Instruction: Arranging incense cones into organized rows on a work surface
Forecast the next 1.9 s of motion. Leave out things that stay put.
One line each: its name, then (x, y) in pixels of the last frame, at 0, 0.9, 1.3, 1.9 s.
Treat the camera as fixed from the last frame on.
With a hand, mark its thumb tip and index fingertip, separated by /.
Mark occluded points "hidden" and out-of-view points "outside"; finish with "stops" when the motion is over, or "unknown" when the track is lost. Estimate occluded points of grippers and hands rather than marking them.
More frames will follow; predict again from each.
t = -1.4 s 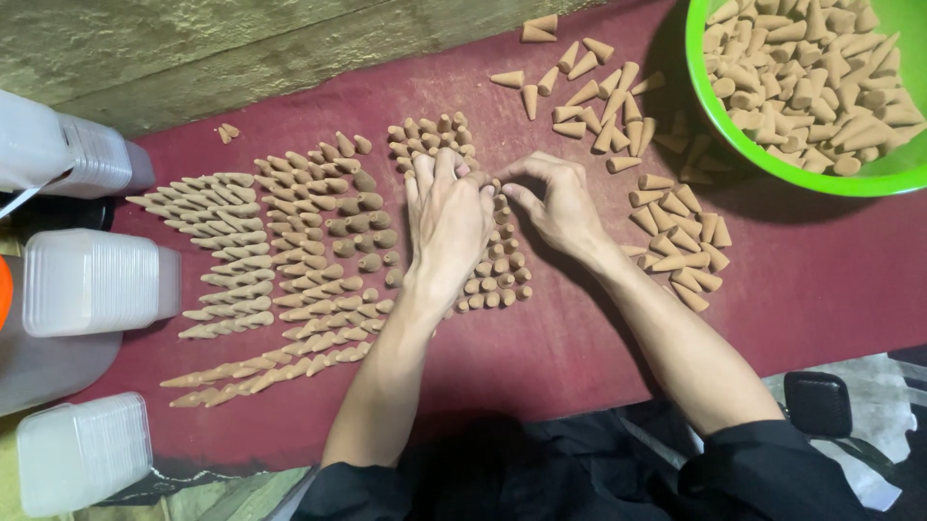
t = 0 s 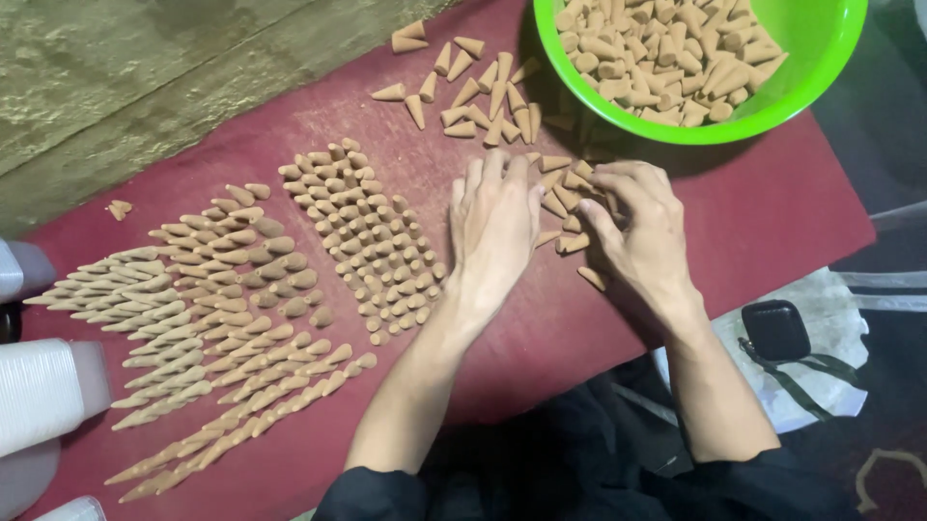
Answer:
tan incense cone: (546, 237) (547, 239) (548, 239) (565, 233)
tan incense cone: (575, 243) (596, 245) (606, 246) (608, 245)
left hand: (538, 197)/(528, 179) (575, 256)/(574, 243) (577, 252)/(574, 243) (560, 244)/(550, 237)
right hand: (583, 202)/(591, 181) (590, 257)/(604, 236) (607, 258)/(618, 242) (600, 255)/(610, 240)

